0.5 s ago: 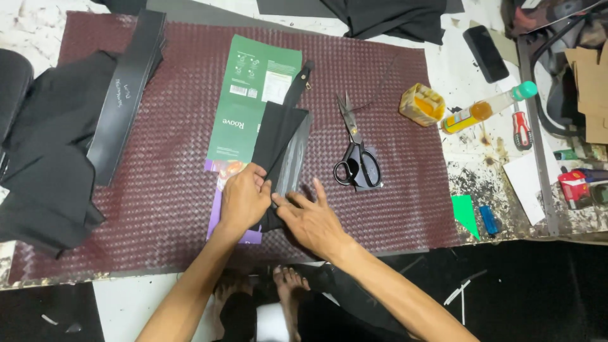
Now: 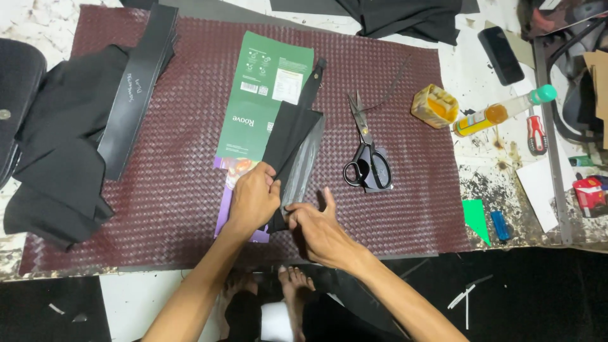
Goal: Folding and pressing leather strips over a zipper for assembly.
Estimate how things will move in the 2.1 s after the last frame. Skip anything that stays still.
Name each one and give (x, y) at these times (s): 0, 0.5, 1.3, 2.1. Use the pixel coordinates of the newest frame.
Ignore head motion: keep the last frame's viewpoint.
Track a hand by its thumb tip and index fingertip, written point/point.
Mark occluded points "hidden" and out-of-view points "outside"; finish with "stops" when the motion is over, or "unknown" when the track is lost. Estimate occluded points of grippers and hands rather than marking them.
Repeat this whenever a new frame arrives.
left hand: (276, 184)/(273, 178) (283, 191)/(275, 181) (286, 158)/(280, 157) (286, 201)/(286, 187)
right hand: (309, 228)/(294, 228) (313, 226)/(287, 203) (307, 184)/(292, 163) (298, 207)/(306, 220)

